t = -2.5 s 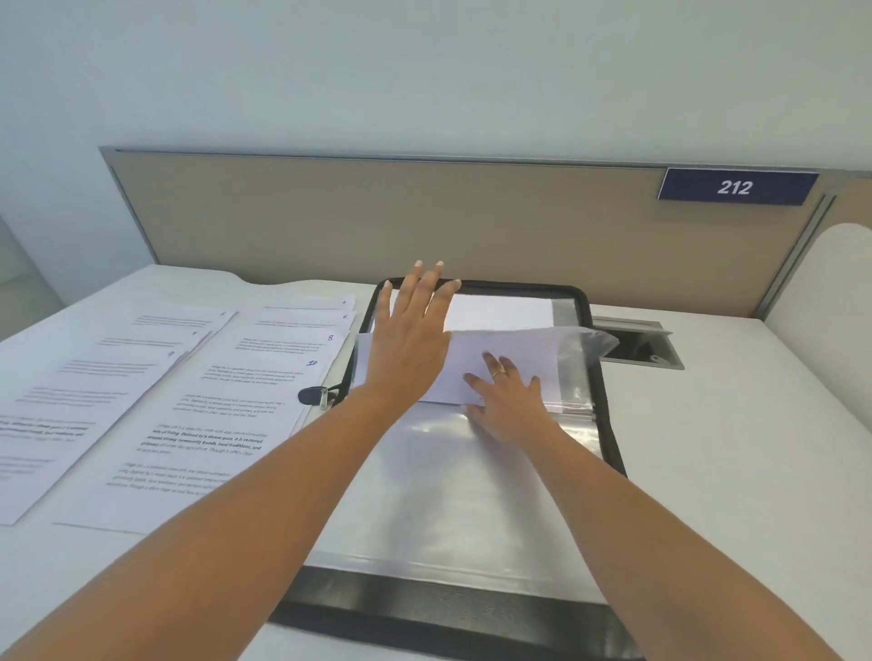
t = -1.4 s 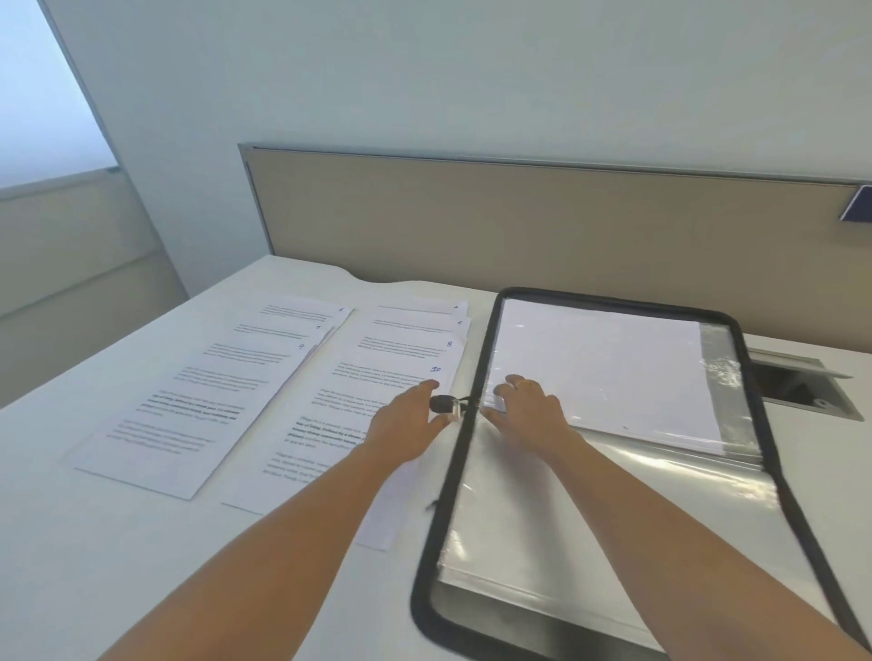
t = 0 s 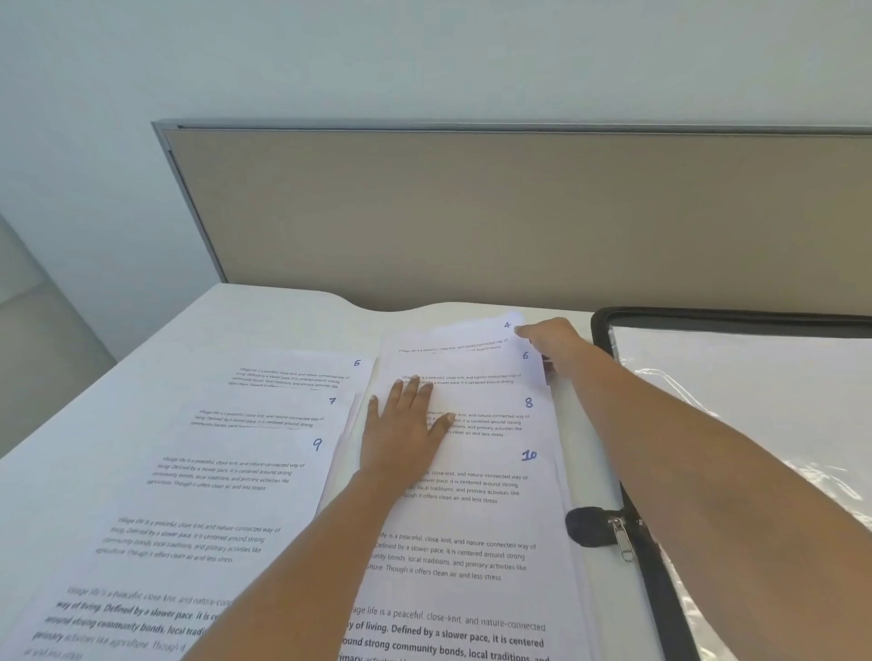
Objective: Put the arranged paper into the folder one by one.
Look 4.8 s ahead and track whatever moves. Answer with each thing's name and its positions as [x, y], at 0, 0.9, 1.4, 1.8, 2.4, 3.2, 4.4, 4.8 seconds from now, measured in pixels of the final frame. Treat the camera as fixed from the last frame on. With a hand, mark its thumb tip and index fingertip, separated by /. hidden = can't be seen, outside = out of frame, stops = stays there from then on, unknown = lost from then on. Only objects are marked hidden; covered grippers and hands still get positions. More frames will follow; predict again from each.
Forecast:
printed sheet numbered 4: [463, 341] [499, 331] [544, 331] [626, 301] outside outside outside outside
clear plastic sleeve: [708, 634] [708, 634] [708, 634] [708, 634] [708, 634] [708, 634] [708, 634] [693, 583]
left hand: [447, 409]/[428, 375] [437, 410]/[417, 375] [437, 413]/[418, 378] [439, 410]/[420, 380] [722, 536]/[677, 475] outside outside outside
right hand: [514, 332]/[526, 340] [537, 319]/[541, 320] [596, 297]/[590, 306] [716, 283]/[709, 292] outside outside outside outside

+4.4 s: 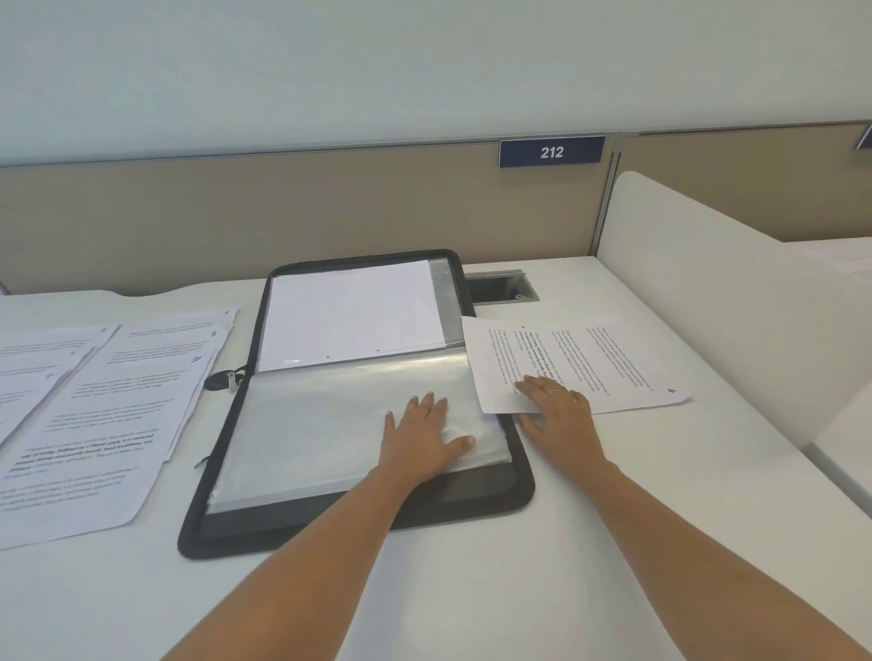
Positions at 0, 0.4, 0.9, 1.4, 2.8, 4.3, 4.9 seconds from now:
printed sheet numbered 4: [570, 365] [577, 362] [581, 363] [582, 363] [586, 390] [565, 395] [561, 389]
left hand: [468, 433]/[443, 393] [456, 418]/[459, 395] [482, 425]/[487, 406] [462, 410]/[464, 405] [488, 425]/[489, 422] [477, 425]/[488, 422] [481, 422]/[495, 414]
right hand: [521, 419]/[520, 396] [526, 399]/[523, 396] [531, 398]/[530, 400] [530, 400]/[528, 397] [500, 433]/[483, 431] [474, 426]/[473, 433] [455, 430]/[451, 394]

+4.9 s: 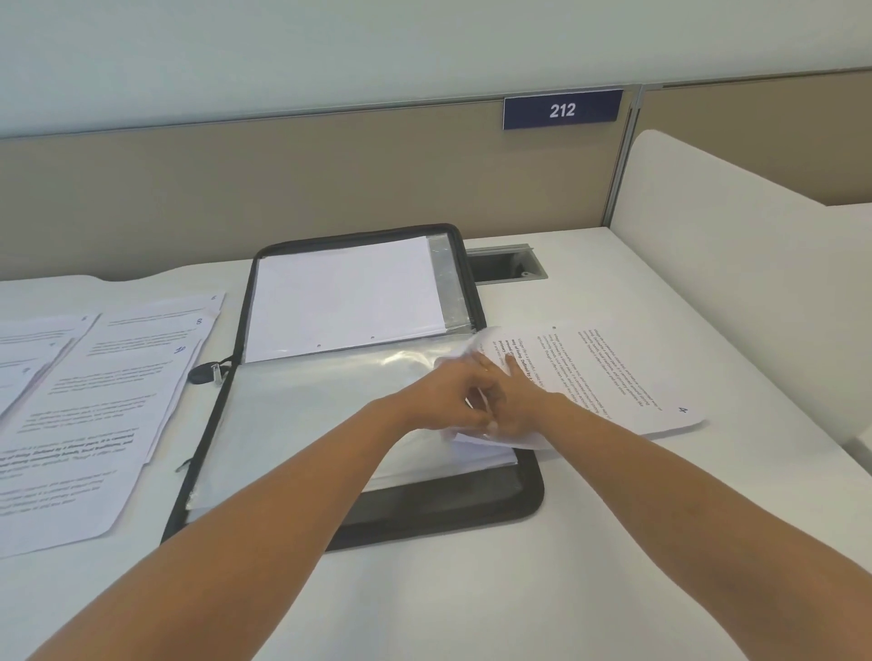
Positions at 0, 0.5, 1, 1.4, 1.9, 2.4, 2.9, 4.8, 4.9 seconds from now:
printed sheet numbered 4: [572, 379] [563, 373] [556, 371] [553, 378] [551, 376] [551, 378] [543, 382] [515, 380] [520, 382]
left hand: [484, 419]/[499, 409] [424, 403]/[414, 363] [428, 415]/[420, 365] [429, 415]/[420, 366] [433, 424]/[422, 368] [439, 447]/[430, 373] [424, 409]/[423, 364] [394, 408]/[388, 365] [395, 409]/[389, 367]
right hand: [456, 425]/[451, 384] [443, 411]/[438, 366] [429, 414]/[424, 367] [421, 389]/[420, 350] [435, 432]/[423, 373] [453, 445]/[426, 381] [433, 447]/[413, 373] [430, 439]/[385, 399] [411, 429]/[385, 397]

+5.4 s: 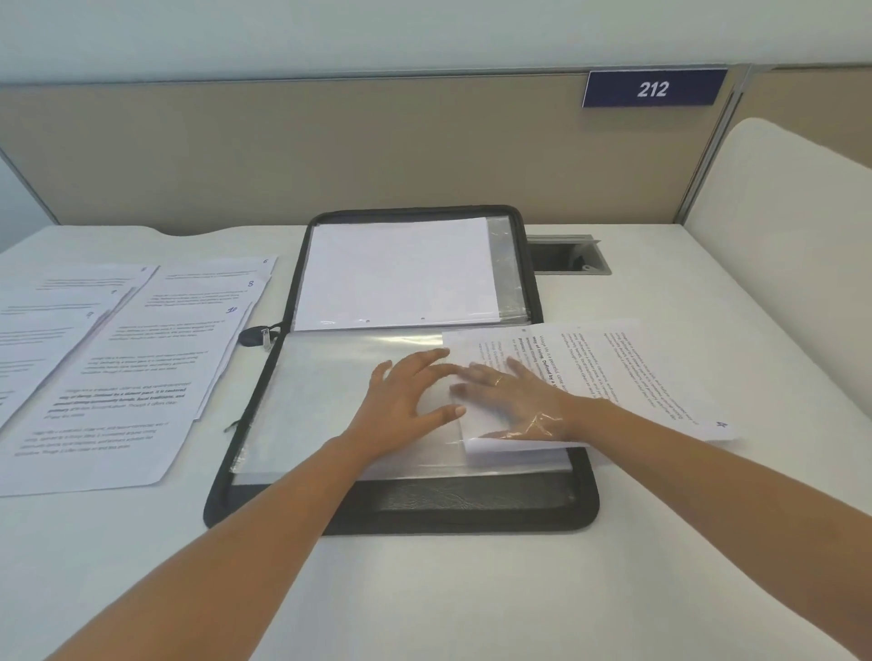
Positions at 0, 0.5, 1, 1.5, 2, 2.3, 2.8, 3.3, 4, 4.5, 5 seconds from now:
printed sheet numbered 4: [583, 384] [605, 376] [592, 385] [584, 382] [569, 377] [542, 389] [519, 392] [526, 389] [423, 395] [402, 398] [380, 400]
left hand: [465, 404]/[462, 366] [504, 392]/[530, 367] [520, 398]/[537, 387] [532, 395]/[534, 391] [531, 374]/[538, 365] [495, 425]/[498, 379] [508, 436]/[501, 382] [513, 441]/[504, 382] [513, 434]/[504, 378] stops
right hand: [468, 442]/[453, 385] [522, 409]/[503, 398] [489, 441]/[479, 384] [496, 420]/[488, 394] [495, 418]/[484, 370] [521, 414]/[507, 377] [520, 400]/[516, 368] [638, 377]/[645, 374] [558, 375]/[554, 374] [540, 373]/[543, 386] [506, 375]/[511, 386]

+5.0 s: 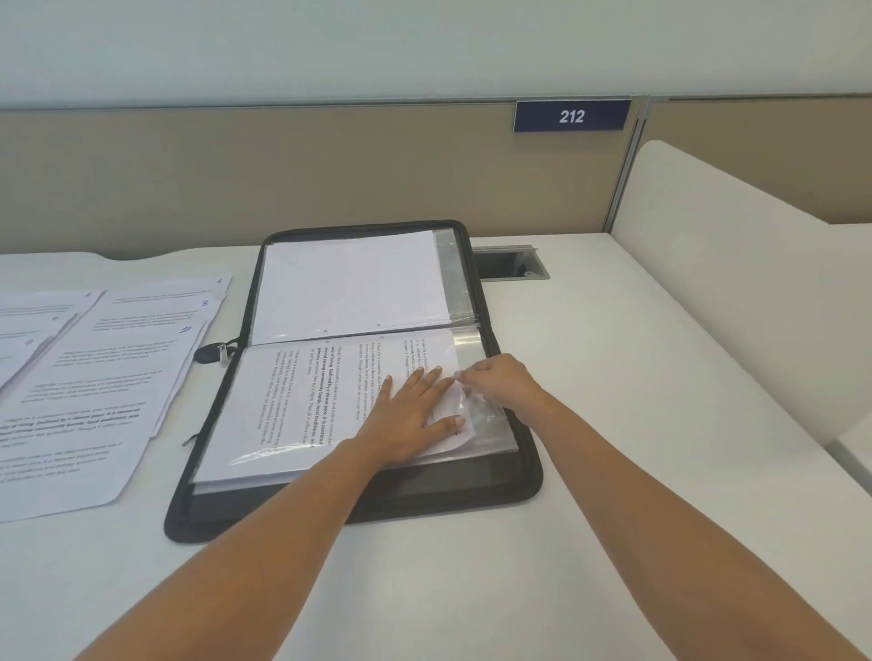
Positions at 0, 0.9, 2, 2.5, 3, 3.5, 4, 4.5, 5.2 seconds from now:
printed sheet numbered 4: [341, 405] [340, 394] [344, 279] [369, 293] stops
printed sheet numbered 5: [44, 303] [44, 303] [44, 303] [44, 303] [44, 303] [44, 303] [44, 303] [25, 307] [40, 311]
clear plastic sleeve: [354, 405] [360, 392] [360, 282] [374, 287] [399, 301] stops
left hand: [462, 418]/[451, 373] [423, 448]/[418, 392] [312, 294]/[329, 268] [300, 393]/[282, 366] [275, 397]/[259, 370] [99, 390]/[88, 367] outside outside outside
right hand: [456, 370]/[462, 381] [476, 417]/[494, 410] [368, 337]/[354, 298] [371, 338]/[376, 315] [347, 351]/[358, 332] [183, 348]/[204, 341] [80, 347]/[105, 344] [76, 300]/[79, 291] [69, 304]/[96, 282]

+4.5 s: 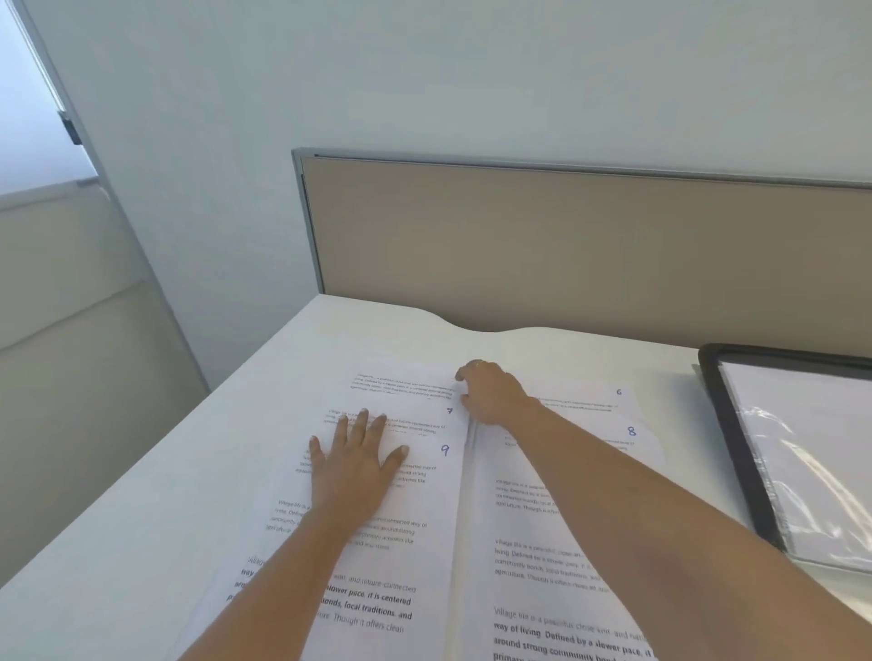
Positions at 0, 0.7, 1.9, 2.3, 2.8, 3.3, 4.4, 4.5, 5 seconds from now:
printed sheet numbered 5: [402, 382] [405, 384] [442, 405] [518, 373] [744, 360] outside outside outside outside
left hand: [401, 441]/[379, 406] [398, 440]/[378, 405] [376, 449]/[359, 413] [381, 450]/[366, 415] [586, 504]/[545, 458] outside outside outside outside
right hand: [468, 391]/[458, 374] [448, 389]/[468, 362] [482, 383]/[480, 374] [586, 341]/[581, 340] [811, 356]/[806, 360] outside outside outside outside

